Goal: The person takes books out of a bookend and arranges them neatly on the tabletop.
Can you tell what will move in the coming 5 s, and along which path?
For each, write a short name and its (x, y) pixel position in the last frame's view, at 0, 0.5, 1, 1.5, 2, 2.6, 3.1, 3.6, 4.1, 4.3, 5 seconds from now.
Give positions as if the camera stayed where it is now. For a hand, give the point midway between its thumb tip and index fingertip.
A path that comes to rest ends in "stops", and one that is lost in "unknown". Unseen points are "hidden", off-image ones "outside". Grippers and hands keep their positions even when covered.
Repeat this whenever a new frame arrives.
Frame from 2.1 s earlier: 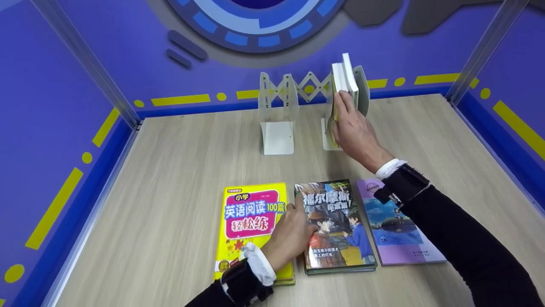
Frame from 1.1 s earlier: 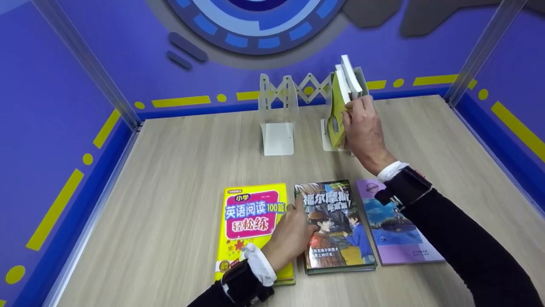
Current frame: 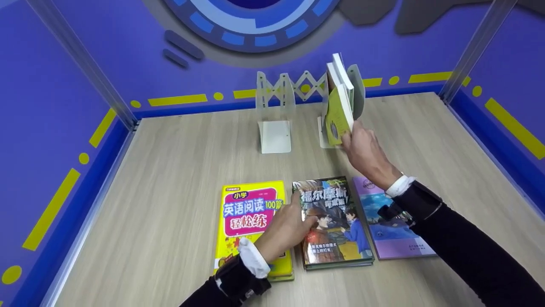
yellow and white paperback: (339, 115) (344, 119) (345, 126) (343, 132) (332, 143) (320, 157) (319, 157) (321, 158) (304, 157) (294, 164) (315, 186)
left hand: (309, 205) (303, 195) (308, 185) (315, 181) (323, 180) (322, 182) (315, 181) (309, 177) (294, 171) (289, 171) (301, 183)
right hand: (347, 131) (359, 138) (365, 141) (363, 149) (353, 158) (339, 166) (333, 166) (325, 169) (336, 169) stops

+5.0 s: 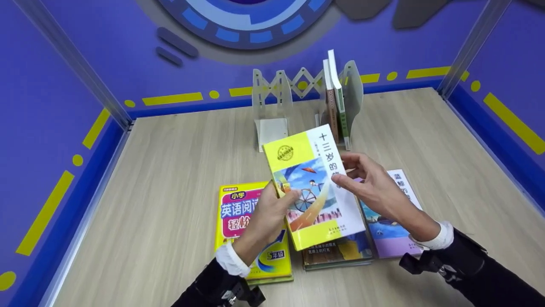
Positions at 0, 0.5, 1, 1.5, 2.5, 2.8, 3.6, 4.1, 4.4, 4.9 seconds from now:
yellow and white paperback: (313, 186) (323, 193) (329, 194) (336, 195) (396, 190) (415, 195) (420, 199) (412, 206) (410, 207) (405, 211)
left hand: (299, 183) (309, 188) (314, 190) (321, 189) (311, 168) (308, 149) (317, 108) (319, 101) (323, 92) (324, 86)
right hand: (337, 169) (334, 181) (337, 185) (344, 183) (407, 175) (428, 181) (431, 181) (421, 189) (417, 192) (412, 195)

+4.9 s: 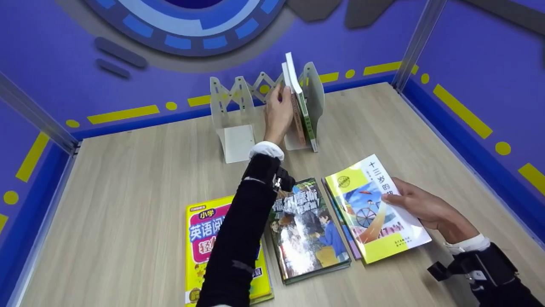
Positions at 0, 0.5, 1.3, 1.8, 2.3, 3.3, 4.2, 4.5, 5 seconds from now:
peach and white paperback: (295, 104) (294, 104) (294, 104) (293, 105) (292, 105) (289, 109) (288, 112) stops
left hand: (286, 90) (290, 88) (293, 94) (294, 98) (294, 103) (294, 113) (290, 117) (290, 119) (290, 124)

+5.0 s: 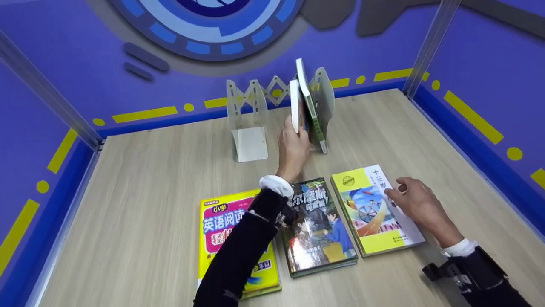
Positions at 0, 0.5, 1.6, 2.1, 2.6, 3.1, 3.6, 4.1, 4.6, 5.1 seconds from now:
peach and white paperback: (298, 116) (297, 120) (284, 136) (278, 143) (273, 156) (274, 172) (285, 186) (295, 197) (303, 204) (311, 209)
left hand: (301, 124) (295, 128) (267, 137) (252, 139) (241, 142) (239, 147) (252, 154) (263, 161) (272, 165) (278, 169)
right hand: (394, 190) (395, 183) (389, 179) (389, 177) (384, 176) (369, 180) (358, 185) (348, 187) (337, 189) (331, 194)

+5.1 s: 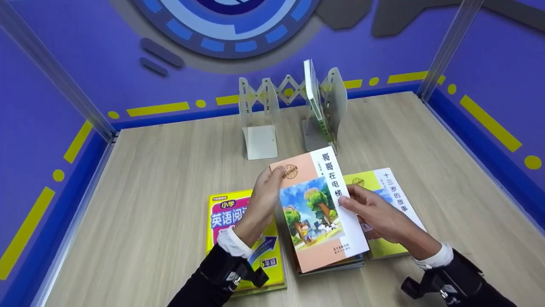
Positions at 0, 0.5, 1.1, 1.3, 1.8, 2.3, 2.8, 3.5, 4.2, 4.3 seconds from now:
peach and white paperback: (319, 209) (322, 213) (324, 218) (325, 218) (329, 222) (334, 221) (345, 213) (385, 200) (404, 193) (404, 193)
left hand: (288, 168) (291, 171) (292, 176) (294, 178) (297, 181) (295, 184) (287, 179) (274, 158) (275, 127) (276, 124)
right hand: (341, 196) (334, 202) (333, 205) (334, 206) (337, 207) (341, 206) (355, 199) (397, 186) (412, 182) (411, 180)

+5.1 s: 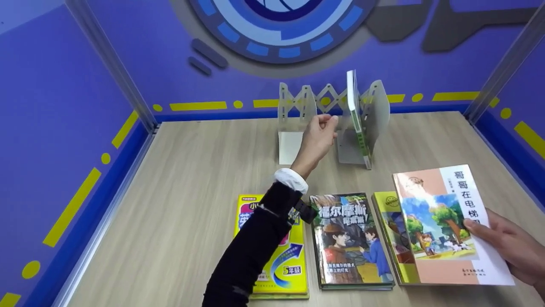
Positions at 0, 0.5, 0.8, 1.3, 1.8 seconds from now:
left hand: (336, 120) (344, 114) (351, 114) (352, 111) (356, 108)
right hand: (466, 213) (465, 216) (463, 217) (456, 219) (454, 223)

